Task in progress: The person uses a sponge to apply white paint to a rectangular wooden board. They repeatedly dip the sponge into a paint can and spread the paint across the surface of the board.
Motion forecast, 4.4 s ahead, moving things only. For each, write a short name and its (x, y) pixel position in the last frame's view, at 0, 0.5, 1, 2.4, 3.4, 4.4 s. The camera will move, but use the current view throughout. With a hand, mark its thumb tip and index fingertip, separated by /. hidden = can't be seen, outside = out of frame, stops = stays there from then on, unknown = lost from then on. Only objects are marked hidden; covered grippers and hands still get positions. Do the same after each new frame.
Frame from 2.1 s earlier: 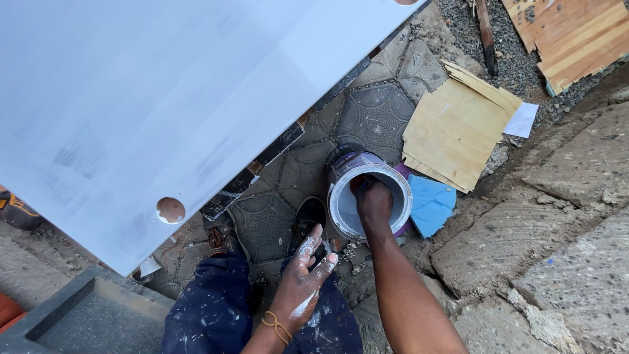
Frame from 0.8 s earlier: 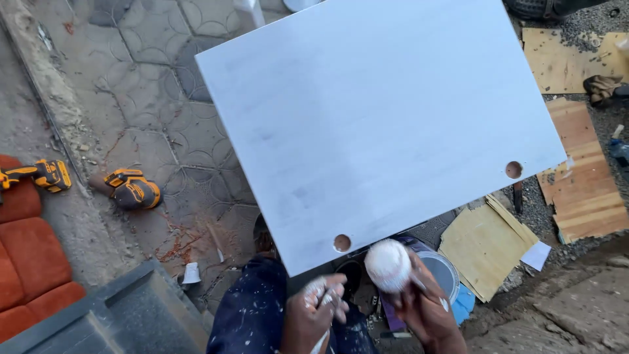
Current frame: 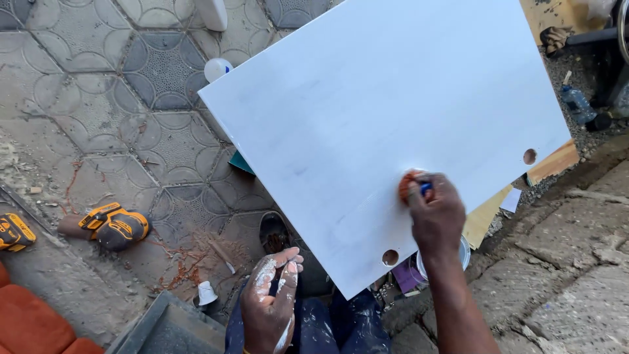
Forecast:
orange round sponge paint pad: (413, 187) (388, 209) (564, 96) (565, 84) (445, 148) (568, 102)
left hand: (290, 264)/(296, 251) (349, 235)/(355, 225) (429, 189)/(420, 176) (459, 163)/(439, 149) (398, 172)/(383, 161) (557, 199)/(536, 188)
right hand: (403, 190)/(405, 192) (384, 219)/(387, 210) (572, 91)/(577, 93) (568, 79)/(575, 81) (449, 159)/(450, 146) (574, 86)/(575, 91)

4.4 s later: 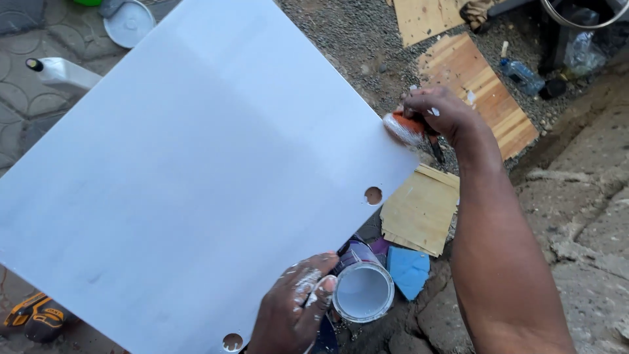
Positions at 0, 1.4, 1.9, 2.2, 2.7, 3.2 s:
orange round sponge paint pad: (407, 127) outside (353, 288) (353, 275) (354, 286) (351, 287)
left hand: (328, 285)/(333, 260) outside (325, 333)/(324, 313) (334, 317)/(332, 298) (331, 308)/(330, 292) (325, 302)/(332, 291)
right hand: (407, 108)/(410, 113) outside (350, 296)/(355, 282) (356, 282)/(353, 269) (367, 284)/(361, 282) (364, 281)/(362, 285)

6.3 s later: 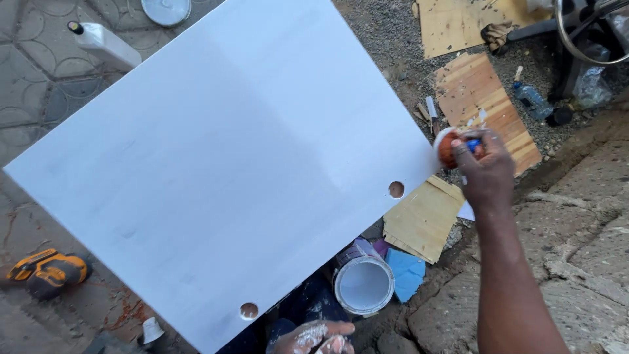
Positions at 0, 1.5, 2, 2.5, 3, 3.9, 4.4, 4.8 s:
orange round sponge paint pad: (451, 148) outside outside outside (362, 282) (358, 277) (357, 283) (350, 286)
left hand: outside/(343, 324) outside outside outside outside/(353, 347) (348, 343)/(339, 320) outside/(329, 336) (326, 353)/(321, 335)
right hand: (458, 144)/(464, 136) outside outside outside (364, 286)/(361, 286) (370, 283)/(368, 281) (365, 278)/(370, 284) (357, 274)/(356, 288)

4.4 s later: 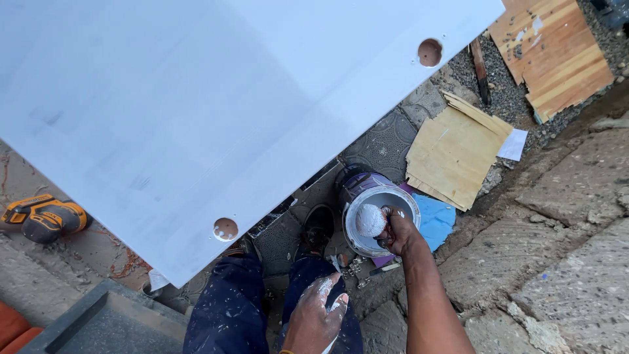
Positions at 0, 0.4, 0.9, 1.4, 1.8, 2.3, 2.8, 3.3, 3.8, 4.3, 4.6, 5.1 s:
orange round sponge paint pad: (371, 220) (363, 222) (322, 182) outside outside outside outside outside outside outside outside outside
left hand: (344, 294)/(337, 273) (331, 290)/(327, 271) (234, 250)/(247, 236) outside outside outside outside outside outside outside outside outside
right hand: (381, 214)/(388, 221) (371, 209)/(371, 224) (348, 170)/(314, 176) outside outside outside outside outside outside outside outside outside

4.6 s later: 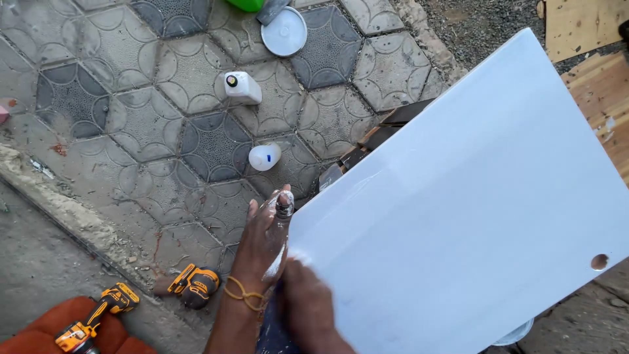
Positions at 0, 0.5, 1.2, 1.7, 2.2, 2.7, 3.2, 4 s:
orange round sponge paint pad: (297, 262) (374, 184) (406, 153) (254, 271) outside outside (486, 303) (484, 320)
left hand: (286, 200)/(291, 187) (326, 161)/(347, 167) (276, 198)/(297, 191) (169, 238)/(231, 243) outside outside (483, 345)/(465, 318) (471, 329)/(469, 319)
right hand: (282, 283)/(283, 264) (384, 201)/(377, 188) (407, 148)/(421, 150) (253, 284)/(257, 277) outside outside/(528, 347) (484, 303)/(479, 298) (495, 316)/(492, 317)

